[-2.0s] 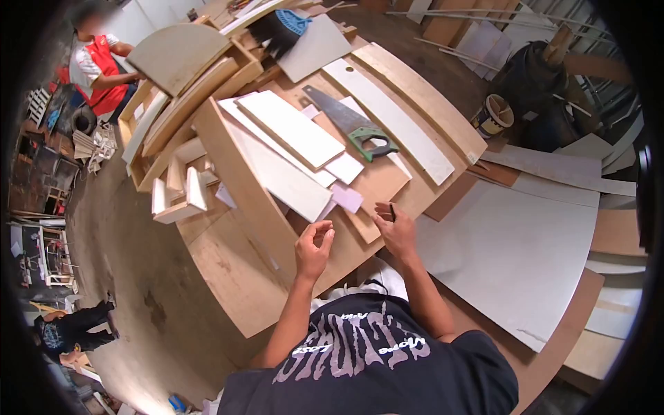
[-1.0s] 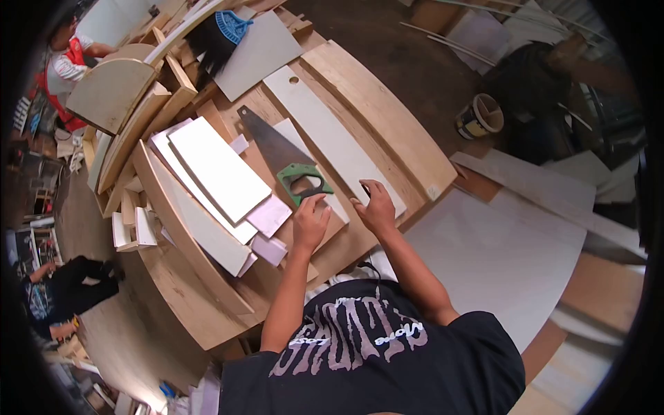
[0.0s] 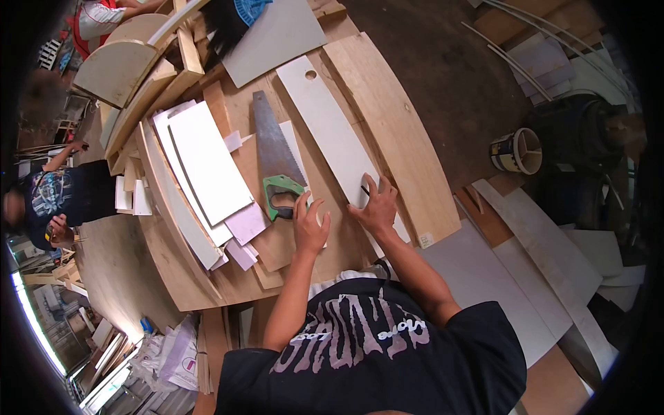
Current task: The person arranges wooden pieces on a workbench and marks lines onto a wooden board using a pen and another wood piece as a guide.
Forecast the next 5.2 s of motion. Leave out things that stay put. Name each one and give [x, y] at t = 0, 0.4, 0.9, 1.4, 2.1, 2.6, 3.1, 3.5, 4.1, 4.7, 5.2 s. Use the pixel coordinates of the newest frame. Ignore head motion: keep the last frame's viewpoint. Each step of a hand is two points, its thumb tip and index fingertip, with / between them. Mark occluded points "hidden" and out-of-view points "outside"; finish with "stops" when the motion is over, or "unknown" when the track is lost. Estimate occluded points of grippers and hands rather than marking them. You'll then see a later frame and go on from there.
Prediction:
black pen: [365, 191] [367, 198] [352, 224] [307, 221] hidden hidden [345, 258] [436, 220] [437, 181] [451, 139] [455, 126]
yellow and black tape measure: hidden hidden [239, 103] [239, 103] [233, 108] [254, 154] [326, 239] [410, 209] [413, 182] [429, 143] [432, 136]
left hand: [326, 214]/[321, 200] [323, 221]/[319, 207] [301, 243]/[297, 231] [252, 231]/[248, 219] [225, 146]/[223, 140] [229, 192]/[223, 178] [311, 265]/[311, 226] [402, 219]/[396, 199] [389, 200]/[389, 179] [421, 160]/[418, 146] [419, 150]/[416, 140]
right hand: [351, 207]/[368, 175] [353, 210]/[368, 183] [336, 230]/[349, 211] [294, 225]/[303, 205] [224, 121]/[229, 93] [242, 180]/[243, 138] [316, 281]/[323, 229] [407, 234]/[412, 199] [417, 183]/[417, 161] [432, 143]/[424, 124] [437, 137]/[431, 116]

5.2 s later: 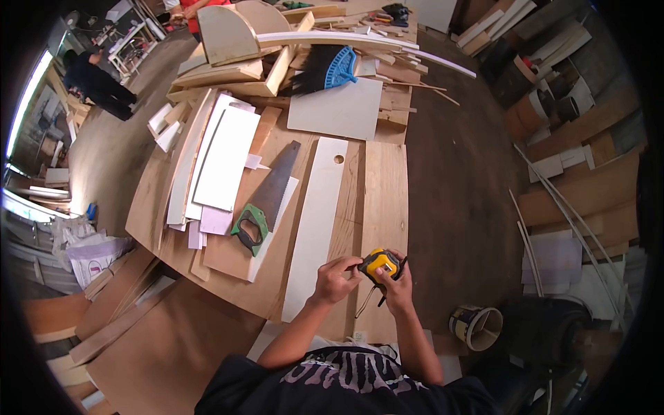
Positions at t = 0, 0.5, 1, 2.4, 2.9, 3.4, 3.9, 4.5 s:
black pen: [399, 270] [413, 283] [431, 297] [362, 242] [456, 248] [420, 261] [393, 262] [423, 259]
yellow and black tape measure: [381, 266] [398, 286] [414, 296] [317, 250] stops
wide plywood board with one white face: [386, 228] [386, 228] [386, 228] [386, 228] [386, 228] [386, 228] [386, 228] [432, 236]
left hand: [356, 268]/[359, 259] [377, 299]/[377, 286] [392, 304]/[397, 295] [324, 274]/[320, 257] [420, 263]/[418, 251] [397, 259]/[397, 255] [378, 257]/[374, 252] [402, 258]/[401, 253]
right hand: [376, 268]/[388, 251] [394, 289]/[392, 278] [410, 303]/[414, 286] [349, 250]/[356, 232] [444, 249]/[449, 239] [413, 260]/[421, 256] [387, 261]/[395, 260] [421, 255]/[425, 265]

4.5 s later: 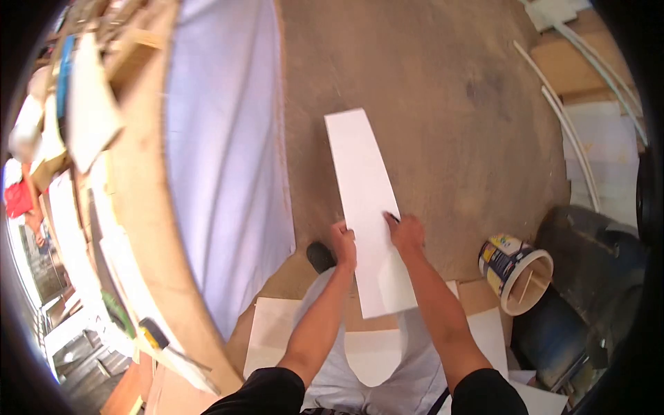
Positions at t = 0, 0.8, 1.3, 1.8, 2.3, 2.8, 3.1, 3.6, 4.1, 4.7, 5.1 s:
black pen: [394, 219] [272, 382] [236, 357] [220, 340] [153, 376] [135, 377] [128, 377] [130, 369] [129, 346] [131, 355] [180, 393]
wide plywood board with one white face: [367, 207] [177, 332] [176, 313] [171, 306] stops
small white wood strip: hidden hidden [79, 360] [79, 360] [79, 360] [79, 360] [79, 360] [79, 360] [108, 352] [108, 367] [126, 405]
left hand: [351, 231]/[349, 221] [197, 380]/[179, 359] [196, 368]/[183, 340] [182, 357]/[173, 331] [138, 386]/[128, 372] [120, 378]/[116, 370] [112, 391]/[106, 385] [118, 381]/[113, 374] [134, 355]/[124, 346] [136, 357]/[127, 350] [153, 378]/[142, 373]
right hand: [384, 215]/[403, 225] [239, 374]/[266, 372] [215, 353]/[235, 341] [203, 340]/[218, 322] [144, 366]/[136, 356] [124, 369]/[123, 357] [119, 370]/[118, 359] [122, 364]/[121, 353] [127, 347]/[121, 335] [129, 355]/[123, 342] [167, 383]/[169, 377]

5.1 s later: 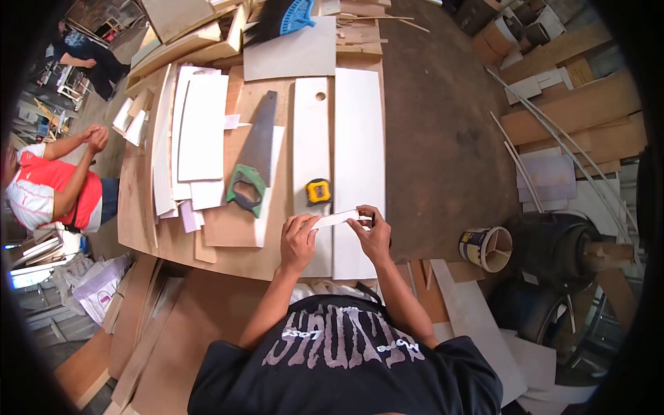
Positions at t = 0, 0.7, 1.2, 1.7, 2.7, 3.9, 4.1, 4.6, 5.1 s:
black pen: [365, 222] [413, 155] [386, 91] [385, 84] [385, 101] [385, 153] [386, 164] [410, 171] [396, 161]
wide plywood board with one white face: [360, 166] [360, 166] [360, 166] [360, 166] [360, 166] [358, 143] [359, 148] [374, 153] [375, 148]
small white wood strip: [335, 219] [387, 146] [364, 80] [361, 67] [361, 96] [312, 118] stops
left hand: [314, 231]/[318, 216] [360, 160]/[361, 147] [346, 95]/[343, 85] [345, 84]/[343, 74] [351, 111]/[343, 100] [353, 165]/[340, 156] [353, 167]/[340, 159] [361, 170]/[358, 162] [372, 156]/[366, 156]
right hand: [348, 220]/[359, 209] [394, 161]/[403, 151] [371, 94]/[380, 88] [371, 86]/[378, 80] [375, 106]/[376, 95] [369, 158]/[383, 140] [370, 168]/[384, 154] [389, 168]/[398, 160] [379, 157]/[382, 145]

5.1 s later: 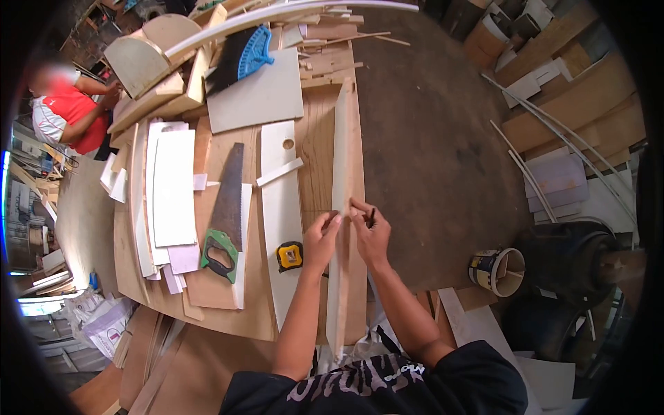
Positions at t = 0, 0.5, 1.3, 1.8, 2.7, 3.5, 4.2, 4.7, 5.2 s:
black pen: [371, 218] [360, 230] [379, 240] [371, 240] [371, 269] [360, 286] [380, 260] [398, 239] [382, 187]
wide plywood board with one white face: [345, 205] [327, 206] [347, 217] [341, 218] [336, 210] stops
left hand: [340, 218]/[338, 214] [322, 234]/[311, 217] [336, 244]/[315, 228] [342, 269]/[318, 247] [329, 300]/[322, 286] [297, 281]/[296, 267] [339, 296]/[334, 283] [337, 276]/[330, 264] [317, 233]/[310, 223]
right hand: [351, 215]/[355, 200] [345, 232]/[357, 219] [361, 239]/[374, 226] [353, 239]/[370, 225] [361, 274]/[364, 261] [349, 283]/[352, 276] [368, 266]/[367, 258] [384, 244]/[382, 235] [367, 194]/[367, 184]

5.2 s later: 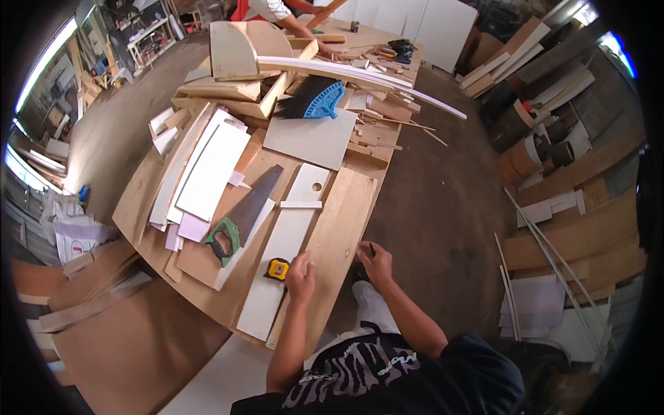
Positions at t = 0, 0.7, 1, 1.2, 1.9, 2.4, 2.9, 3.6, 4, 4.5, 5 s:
black pen: [371, 250] [321, 188] [338, 199] [313, 202] [355, 209] [414, 221] [399, 188] [388, 118] [391, 94] [383, 108] [352, 171]
small white wood strip: [301, 204] [301, 203] [297, 206] [297, 206] [300, 190] stops
left hand: [310, 261]/[308, 252] [313, 220]/[308, 213] [303, 211]/[297, 205] [301, 212]/[296, 206] [320, 207]/[316, 201] [376, 223]/[372, 215] [365, 205]/[361, 197] [351, 141]/[347, 135] [359, 110]/[354, 106] [349, 134]/[343, 128] [334, 202]/[326, 195]
right hand: [359, 250]/[361, 243] [316, 196]/[317, 181] [306, 199]/[308, 189] [307, 209]/[307, 198] [346, 209]/[347, 200] [402, 220]/[403, 213] [386, 189]/[386, 180] [375, 120]/[376, 112] [379, 96]/[379, 90] [372, 111]/[370, 104] [348, 178]/[345, 169]

